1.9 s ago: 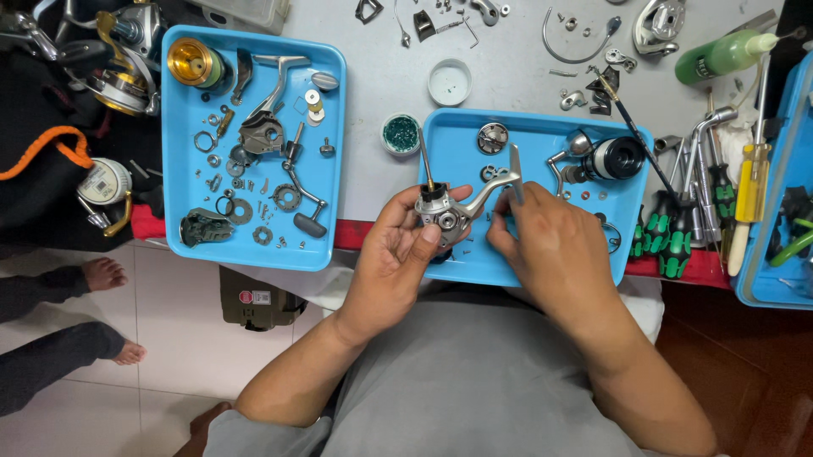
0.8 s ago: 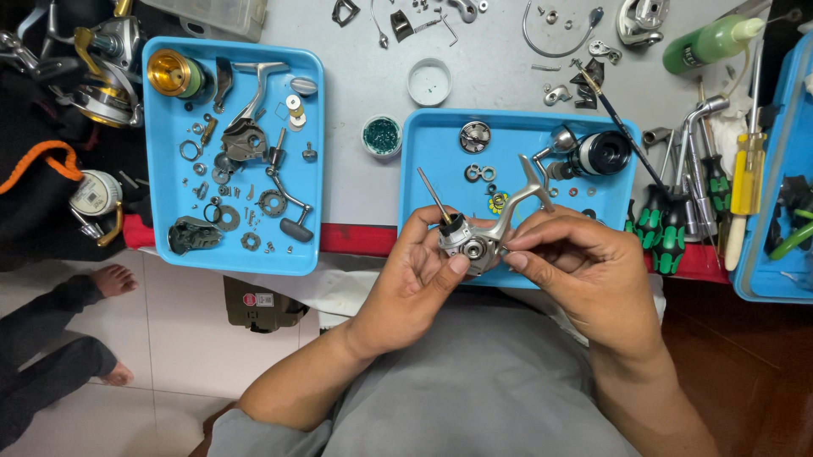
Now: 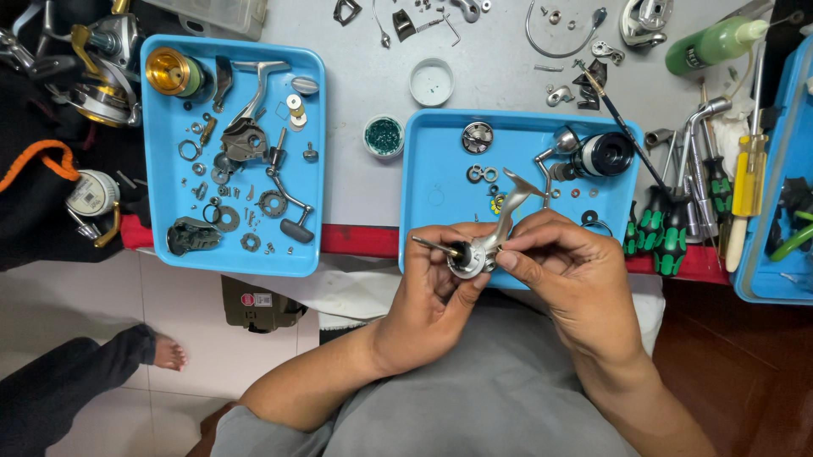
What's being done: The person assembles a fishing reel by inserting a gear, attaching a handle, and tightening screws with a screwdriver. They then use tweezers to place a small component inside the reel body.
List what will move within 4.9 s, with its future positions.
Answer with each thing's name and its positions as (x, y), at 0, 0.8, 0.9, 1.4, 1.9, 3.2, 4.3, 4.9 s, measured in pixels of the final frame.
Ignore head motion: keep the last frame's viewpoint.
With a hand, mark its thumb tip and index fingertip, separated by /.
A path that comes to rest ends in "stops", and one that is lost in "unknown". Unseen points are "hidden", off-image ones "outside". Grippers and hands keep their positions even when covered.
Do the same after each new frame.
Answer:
silver fishing reel body: (481, 250) (415, 227) (416, 225) (422, 226) (433, 222) (474, 246) (489, 251) (498, 243)
tiny metal screw: hidden hidden hidden hidden (539, 246) (506, 273) (527, 266) (502, 268)
left hand: (482, 277)/(464, 244) (411, 243)/(410, 210) (409, 244)/(411, 210) (416, 244)/(418, 210) (423, 244)/(425, 203) (463, 269)/(468, 221) (485, 278)/(486, 225) (499, 276)/(498, 219)
right hand: (500, 257)/(509, 248) (496, 221)/(498, 210) (484, 226)/(488, 213) (476, 220)/(488, 219) (551, 261)/(553, 244) (511, 281)/(521, 273) (530, 267)/(541, 267) (506, 275)/(512, 264)

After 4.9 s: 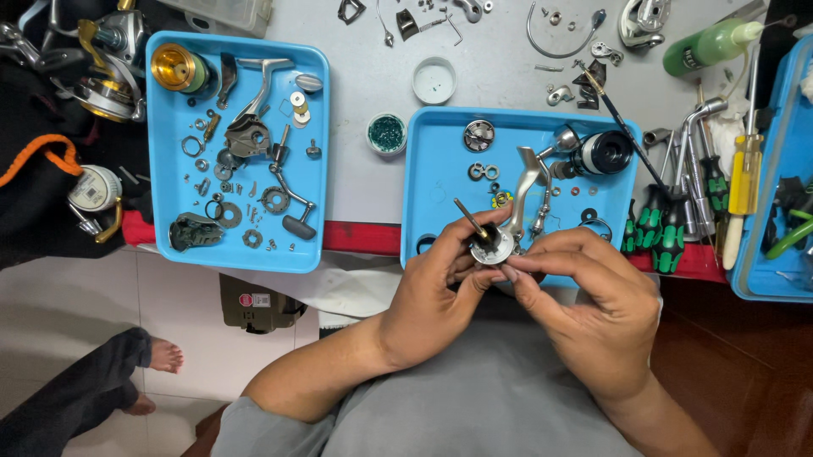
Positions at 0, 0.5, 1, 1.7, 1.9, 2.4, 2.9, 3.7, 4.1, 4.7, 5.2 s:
left hand: (501, 270)/(500, 213) (490, 259)/(485, 204) (500, 262)/(496, 221) (508, 261)/(485, 201) (500, 262)/(488, 210) (505, 265)/(487, 208) (500, 262)/(476, 201) (503, 261)/(482, 205) (504, 263)/(487, 204) stops

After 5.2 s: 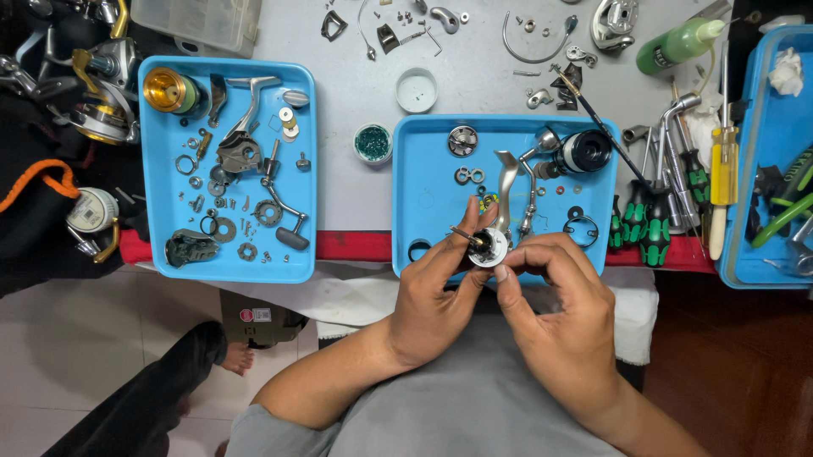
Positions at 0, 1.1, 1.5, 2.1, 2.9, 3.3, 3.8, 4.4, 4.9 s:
silver fishing reel body: (492, 240) (474, 230) (455, 230) (458, 238) (459, 238) (461, 238) (464, 241) stops
green and black screwdriver: (657, 212) (669, 210) (718, 222) (552, 309) (543, 303) (545, 300) (546, 306) (544, 307) (540, 311)
left hand: (492, 261)/(472, 204) (469, 241)/(470, 174) (449, 236)/(460, 171) (475, 257)/(463, 193) (478, 256)/(469, 200) (478, 254)/(471, 201) (479, 260)/(475, 209) stops
right hand: (501, 267)/(507, 262) (646, 252)/(682, 205) (716, 265)/(736, 224) (574, 331)/(578, 298) (563, 319)/(568, 280) (548, 326)/(554, 277) (561, 298)/(536, 318) (562, 323)/(550, 300) (559, 325)/(555, 306)

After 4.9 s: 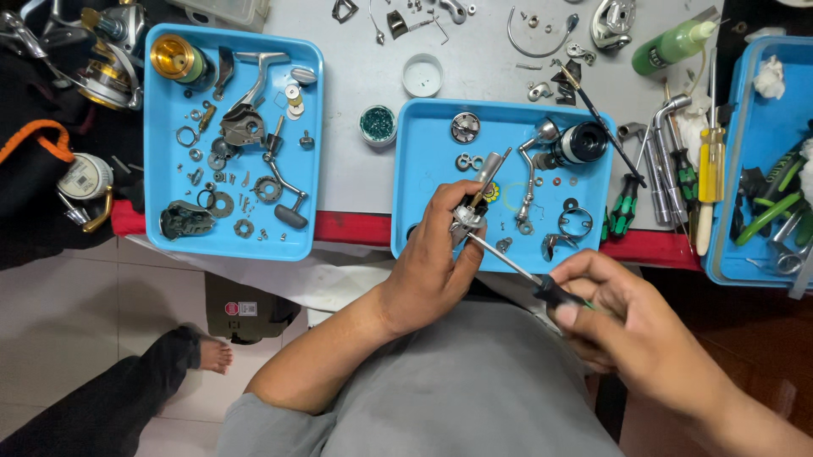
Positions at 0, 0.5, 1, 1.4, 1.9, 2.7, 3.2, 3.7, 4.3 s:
silver fishing reel body: (467, 218) (469, 224) (470, 224) (472, 221) (442, 207) (454, 210) (464, 215) (474, 236) (468, 247)
green and black screwdriver: (541, 284) (539, 286) (541, 288) (541, 288) (560, 266) (548, 259) (548, 260) (539, 279) (531, 290)
left hand: (480, 234)/(479, 186) (477, 240)/(480, 191) (479, 243)/(482, 193) (481, 243)/(482, 193) (439, 214)/(455, 176) (473, 219)/(457, 204) (486, 226)/(482, 165) (502, 245)/(511, 194) (492, 250)/(510, 204)
right hand: (558, 301)/(553, 283) (551, 307)/(541, 289) (555, 309)/(554, 294) (559, 301)/(557, 300) (580, 299)/(584, 261) (560, 286)/(570, 258) (563, 282)/(566, 262) (536, 302)/(566, 281) (536, 303)/(543, 296)

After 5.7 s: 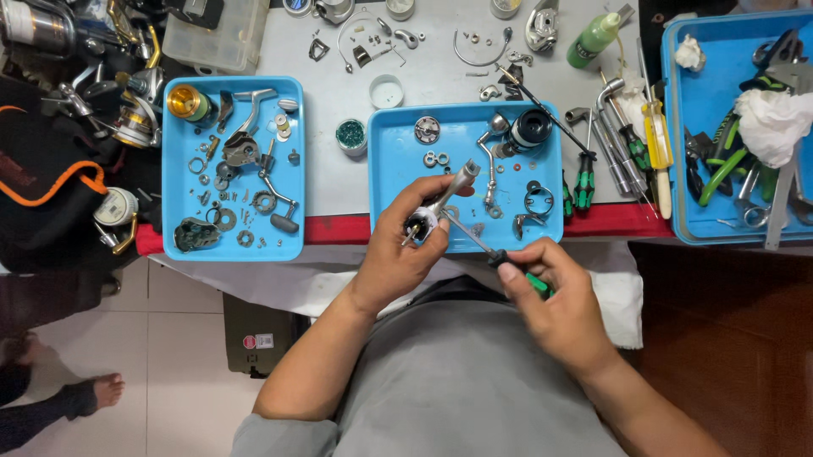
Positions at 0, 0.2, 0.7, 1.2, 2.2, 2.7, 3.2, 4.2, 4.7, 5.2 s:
silver fishing reel body: (428, 218) (429, 217) (421, 208) (370, 197) (369, 173) (368, 170) (369, 172) (366, 170) stops
green and black screwdriver: (494, 255) (492, 255) (487, 250) (515, 219) (451, 231) (426, 236) (439, 230) (475, 219) (447, 205) (437, 206)
left hand: (451, 220)/(462, 176) (450, 215)/(462, 172) (442, 208)/(450, 163) (346, 189)/(364, 168) (348, 166)/(371, 143) (343, 160)/(371, 140) (341, 161)/(372, 142) (341, 163)/(366, 140) (334, 165)/(364, 142) (330, 163)/(361, 139)
right hand: (505, 268)/(511, 262) (508, 265)/(508, 257) (495, 268)/(492, 250) (492, 231)/(483, 223) (440, 243)/(428, 230) (433, 246)/(440, 243) (442, 239)/(436, 227) (464, 234)/(457, 219) (432, 214)/(432, 210) (426, 215)/(439, 210)

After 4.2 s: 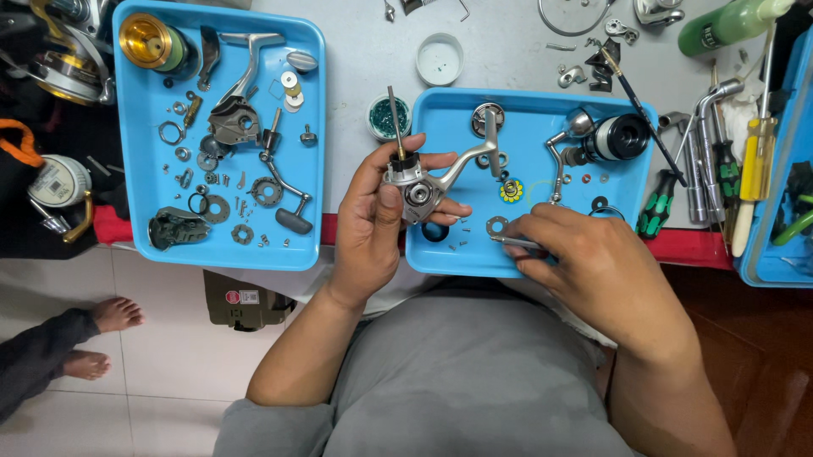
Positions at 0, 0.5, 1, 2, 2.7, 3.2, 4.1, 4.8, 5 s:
silver fishing reel body: (419, 190) (413, 189) (411, 184) (489, 213) (531, 226) (531, 224) (447, 209) (484, 233) (522, 256)
green and black screwdriver: (533, 248) (502, 227) (486, 220) (616, 257) (643, 255) (647, 251) (733, 263) (686, 275) (648, 296)
tiny metal screw: hidden hidden hidden (532, 248) (553, 231) (558, 227) (629, 235) (586, 242) (540, 267)
left hand: (391, 186)/(417, 140) (381, 186)/(411, 140) (375, 182)/(408, 136) (472, 230)/(470, 186) (537, 247)/(507, 228) (538, 247)/(519, 209) (450, 224)/(437, 192) (490, 252)/(480, 219) (527, 279)/(523, 239)
right hand: (517, 262)/(511, 243) (482, 234)/(482, 229) (471, 230)/(486, 224) (545, 247)/(544, 250) (561, 233)/(585, 233) (565, 232)/(591, 227) (632, 235)/(674, 238) (590, 249)/(622, 242) (552, 283)/(578, 257)

